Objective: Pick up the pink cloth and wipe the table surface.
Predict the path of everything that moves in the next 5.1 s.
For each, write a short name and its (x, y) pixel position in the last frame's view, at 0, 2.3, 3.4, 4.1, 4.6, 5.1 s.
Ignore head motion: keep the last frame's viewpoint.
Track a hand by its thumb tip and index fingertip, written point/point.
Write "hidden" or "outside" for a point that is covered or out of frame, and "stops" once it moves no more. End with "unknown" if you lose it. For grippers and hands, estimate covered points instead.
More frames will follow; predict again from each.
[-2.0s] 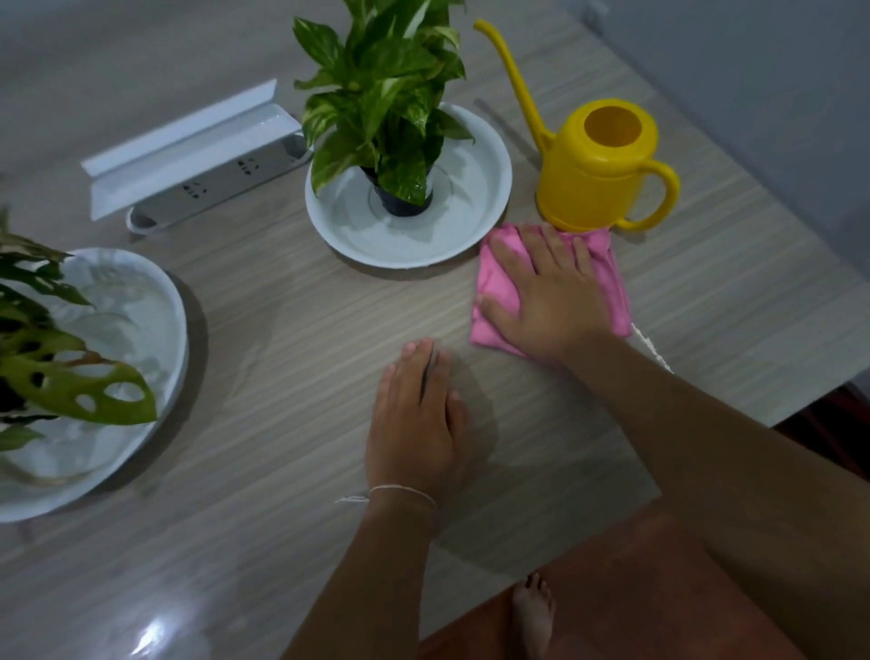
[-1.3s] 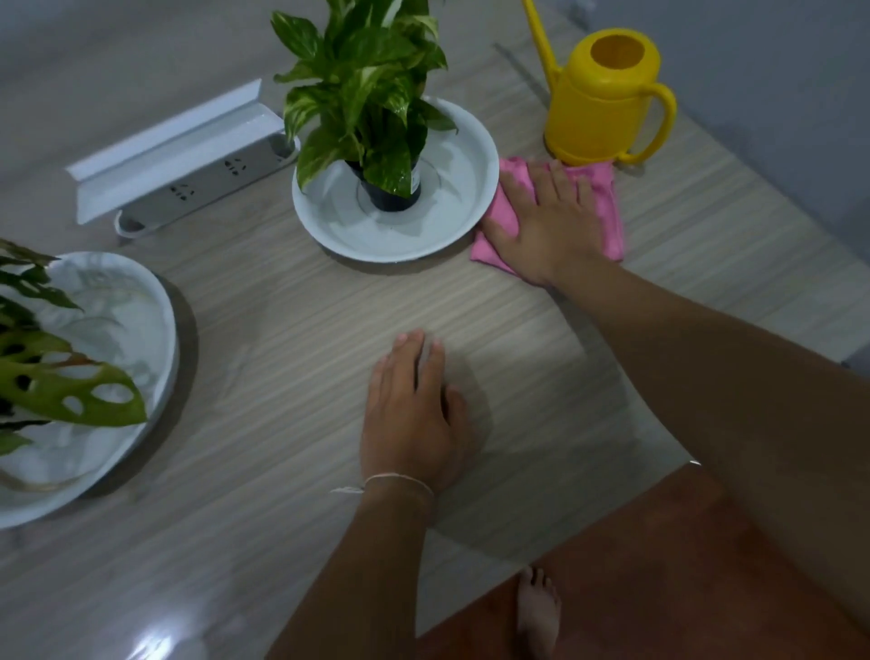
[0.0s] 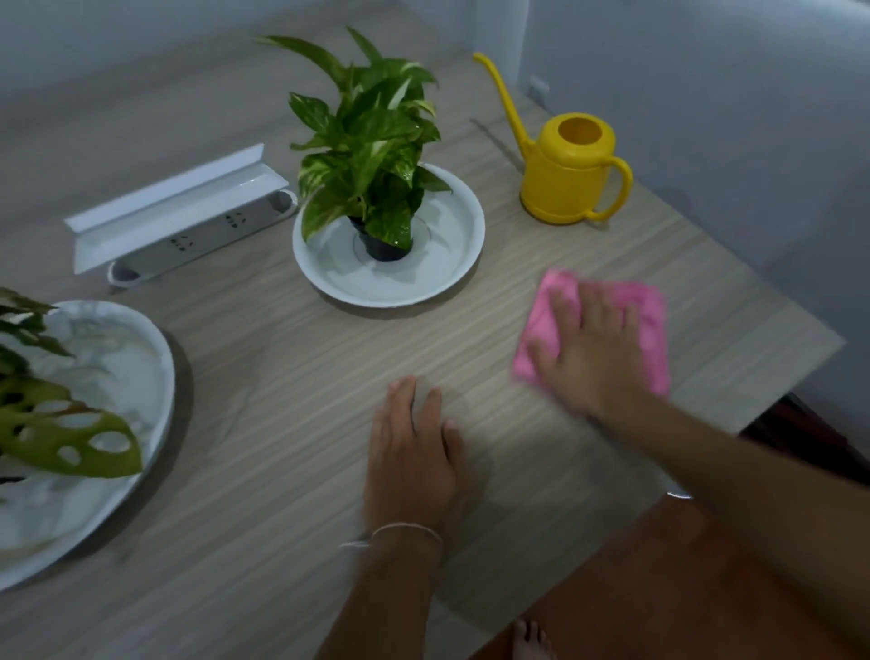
pink cloth: (593, 335) hidden (407, 403) (384, 541) (380, 570) (268, 334)

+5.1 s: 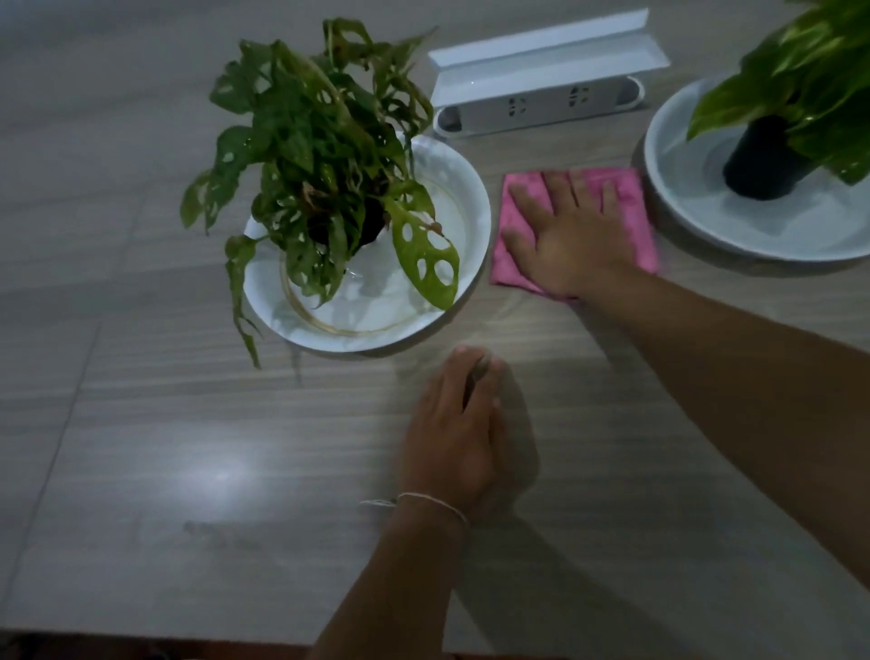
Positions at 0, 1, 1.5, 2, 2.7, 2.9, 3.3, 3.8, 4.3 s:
pink cloth: (574, 231) (482, 517) (240, 419) (206, 305) (182, 285) (164, 331) (192, 442) (479, 460) outside
left hand: (488, 398)/(492, 361) (123, 469)/(136, 435) (83, 475)/(90, 438) (85, 474)/(92, 438) (88, 484)/(96, 434) (72, 487)/(88, 437) (43, 492)/(66, 453) (246, 458)/(252, 420) (516, 441)/(505, 384)
right hand: (508, 223)/(517, 182) (404, 517)/(443, 440) (163, 433)/(194, 361) (130, 324)/(160, 265) (104, 303)/(138, 247) (87, 357)/(120, 296) (116, 472)/(132, 399) (397, 480)/(419, 396) outside

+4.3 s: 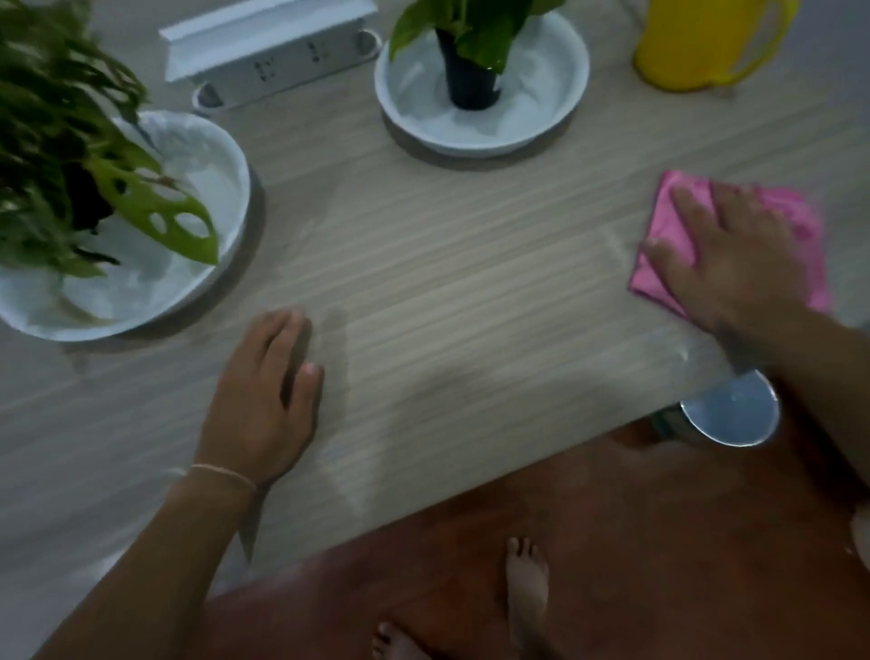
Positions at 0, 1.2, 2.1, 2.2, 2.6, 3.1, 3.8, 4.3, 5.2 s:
pink cloth: (734, 250) (507, 316) (62, 513) (3, 543) outside outside outside (131, 465) (417, 369)
left hand: (311, 360)/(298, 317) (325, 367)/(299, 321) outside outside outside outside outside outside/(4, 470) (289, 379)/(279, 335)
right hand: (654, 231)/(682, 189) (423, 327)/(458, 259) outside outside outside outside outside (51, 508)/(62, 437) (355, 393)/(352, 325)

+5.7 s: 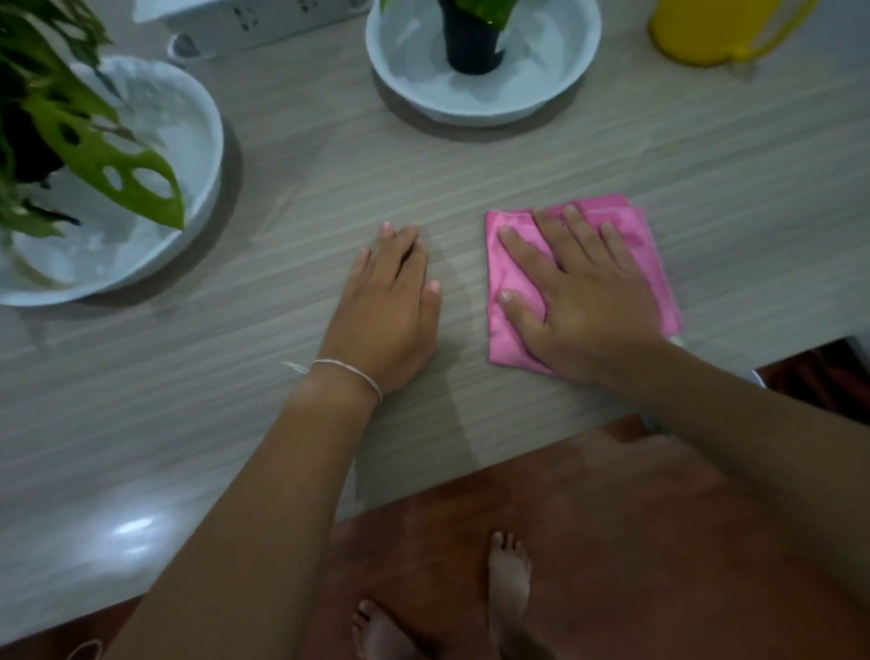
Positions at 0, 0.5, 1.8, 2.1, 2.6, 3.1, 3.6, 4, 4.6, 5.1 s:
pink cloth: (578, 284) (761, 228) (622, 227) (482, 241) (286, 321) (114, 412) outside outside outside outside
left hand: (431, 281)/(416, 243) (594, 237)/(568, 200) (408, 277)/(388, 235) (295, 320)/(281, 277) (87, 400)/(82, 355) outside outside outside outside outside
right hand: (510, 291)/(511, 227) (690, 215)/(702, 163) (542, 234)/(548, 173) (406, 263)/(410, 197) (211, 363)/(216, 289) (35, 471)/(33, 387) outside outside outside outside

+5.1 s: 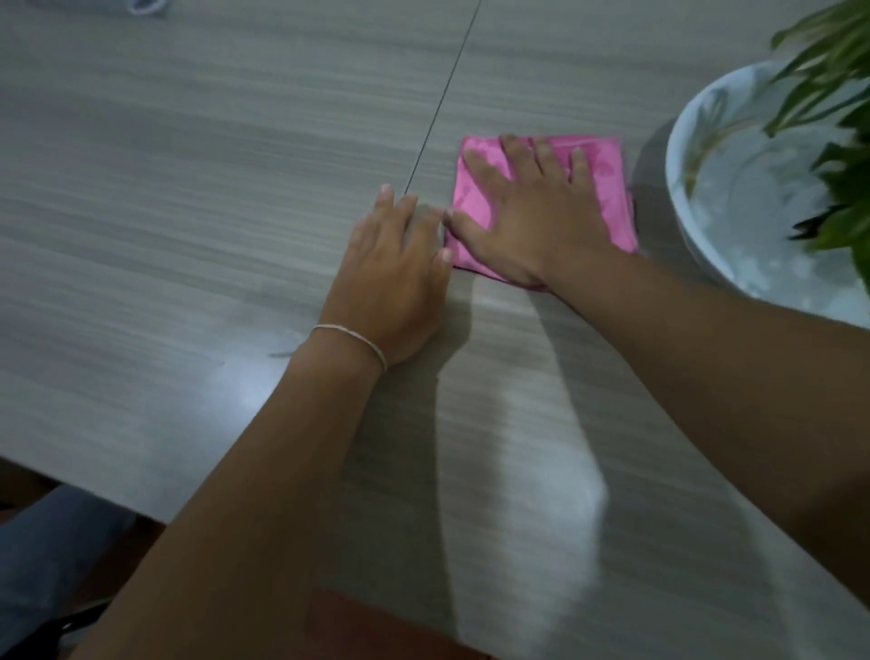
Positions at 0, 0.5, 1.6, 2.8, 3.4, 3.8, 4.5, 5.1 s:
pink cloth: (541, 208) (525, 134) (511, 297) outside outside outside outside outside
left hand: (438, 248)/(427, 218) (440, 218)/(429, 181) (412, 375)/(394, 323) outside/(850, 451) outside outside outside outside
right hand: (445, 212)/(474, 144) (438, 138)/(463, 80) (418, 307)/(446, 228) outside outside outside outside outside

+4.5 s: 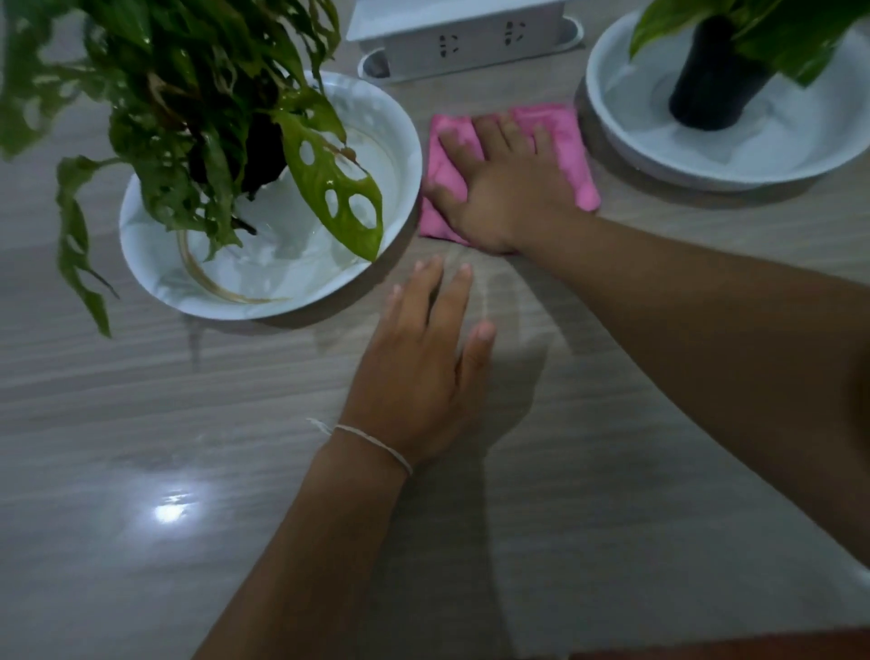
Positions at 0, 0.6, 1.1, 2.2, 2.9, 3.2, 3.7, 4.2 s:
pink cloth: (507, 173) (652, 337) (863, 322) outside (614, 487) (382, 504) (65, 487) (44, 382)
left hand: (481, 318)/(460, 270) (496, 424)/(484, 341) (677, 398)/(644, 327) (769, 366)/(732, 300) (297, 489)/(312, 405) (99, 512)/(136, 425) outside outside
right hand: (430, 181)/(447, 127) (564, 337)/(572, 257) (756, 302)/(770, 227) (851, 267)/(869, 194) (498, 470)/(551, 383) (277, 520)/(333, 420) outside/(15, 421) outside

